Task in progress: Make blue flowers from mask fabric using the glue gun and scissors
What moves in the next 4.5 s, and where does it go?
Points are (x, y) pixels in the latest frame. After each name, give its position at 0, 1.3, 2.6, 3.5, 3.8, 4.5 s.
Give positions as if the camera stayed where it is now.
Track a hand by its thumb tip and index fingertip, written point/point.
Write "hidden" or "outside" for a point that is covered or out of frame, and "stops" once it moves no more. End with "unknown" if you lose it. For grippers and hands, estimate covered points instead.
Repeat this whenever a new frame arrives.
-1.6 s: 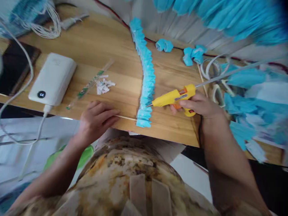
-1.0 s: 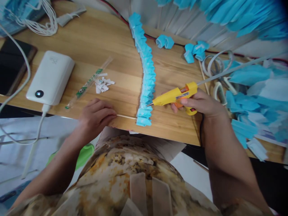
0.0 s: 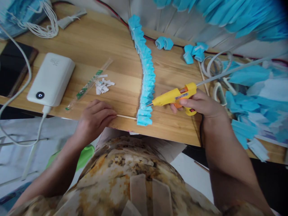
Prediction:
yellow hot glue gun: hidden (176, 96) (191, 82) (194, 79) (195, 79) (196, 73)
pleated blue mask fabric strip: (148, 70) (148, 68) (152, 75) (150, 69) (142, 38) (140, 47)
thin wooden stick: (122, 116) (122, 115) (114, 116) stops
left hand: (115, 115)/(116, 116) (116, 115)/(119, 115) (121, 24)/(123, 33) outside outside outside

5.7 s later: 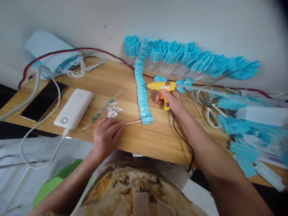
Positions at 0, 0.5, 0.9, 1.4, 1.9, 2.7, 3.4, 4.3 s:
yellow hot glue gun: (164, 87) (163, 87) (163, 88) (164, 87) (168, 97) (165, 100) (167, 103) (169, 105)
left hand: (122, 125)/(126, 127) (119, 128)/(120, 134) (120, 126)/(121, 131) (120, 127)/(124, 126) (122, 126)/(125, 126) (121, 128)/(124, 129) (123, 126)/(126, 128) (123, 125)/(125, 126)
right hand: (161, 88)/(158, 97) (159, 88)/(157, 98) (159, 89)/(157, 99) (160, 87)/(157, 97) (166, 100)/(161, 106) (163, 104)/(161, 111) (166, 106)/(163, 114) (167, 110)/(167, 117)

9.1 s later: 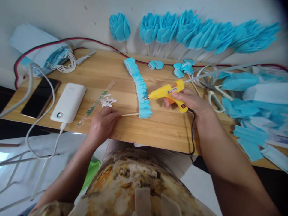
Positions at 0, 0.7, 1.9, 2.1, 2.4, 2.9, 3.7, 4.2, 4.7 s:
yellow hot glue gun: (170, 91) (169, 92) (167, 92) (167, 93) (170, 90) (171, 90) (172, 89) (174, 87) (175, 86)
thin wooden stick: (124, 115) (124, 115) (123, 116) (124, 116) (124, 116) (124, 115) (125, 114) (123, 115) (118, 117)
left hand: (118, 115)/(121, 116) (117, 115)/(121, 116) (118, 115)/(121, 115) (118, 115)/(119, 118) (119, 115)/(120, 117) (118, 115)/(121, 117) (118, 113)/(123, 115) (120, 115)/(122, 113) (127, 81)/(129, 75)
right hand: (169, 94)/(167, 104) (168, 96)/(167, 105) (166, 97)/(167, 105) (166, 97)/(167, 105) (169, 94)/(167, 103) (170, 92)/(168, 103) (172, 92)/(168, 101) (174, 88)/(169, 99) (174, 87)/(170, 97)

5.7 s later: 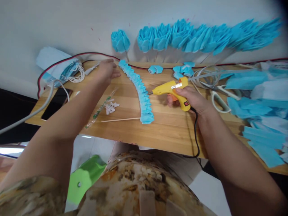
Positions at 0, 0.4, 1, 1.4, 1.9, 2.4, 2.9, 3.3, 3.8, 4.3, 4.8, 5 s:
pleated blue mask fabric strip: (140, 88) (141, 89) (141, 89) (143, 93) (144, 93) (144, 95) stops
thin wooden stick: (121, 120) (127, 119) (125, 120) (125, 125) stops
left hand: (117, 64)/(116, 61) (124, 119)/(128, 118) (120, 121)/(123, 121) (118, 125)/(123, 125) (119, 125)/(124, 124) (120, 126)/(124, 125) (119, 124)/(126, 125) (120, 123)/(126, 124) stops

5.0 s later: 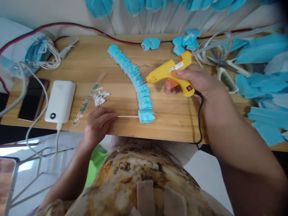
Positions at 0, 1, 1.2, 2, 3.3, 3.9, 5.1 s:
yellow hot glue gun: (172, 70) (172, 80) (175, 84) (170, 86) (169, 88) (174, 82) (170, 81)
right hand: (171, 72)/(167, 83) (174, 84)/(170, 93) (175, 88)/(171, 96) (172, 92)/(170, 100) (171, 93)/(170, 101) (173, 87)/(170, 96) (168, 84)/(167, 96)

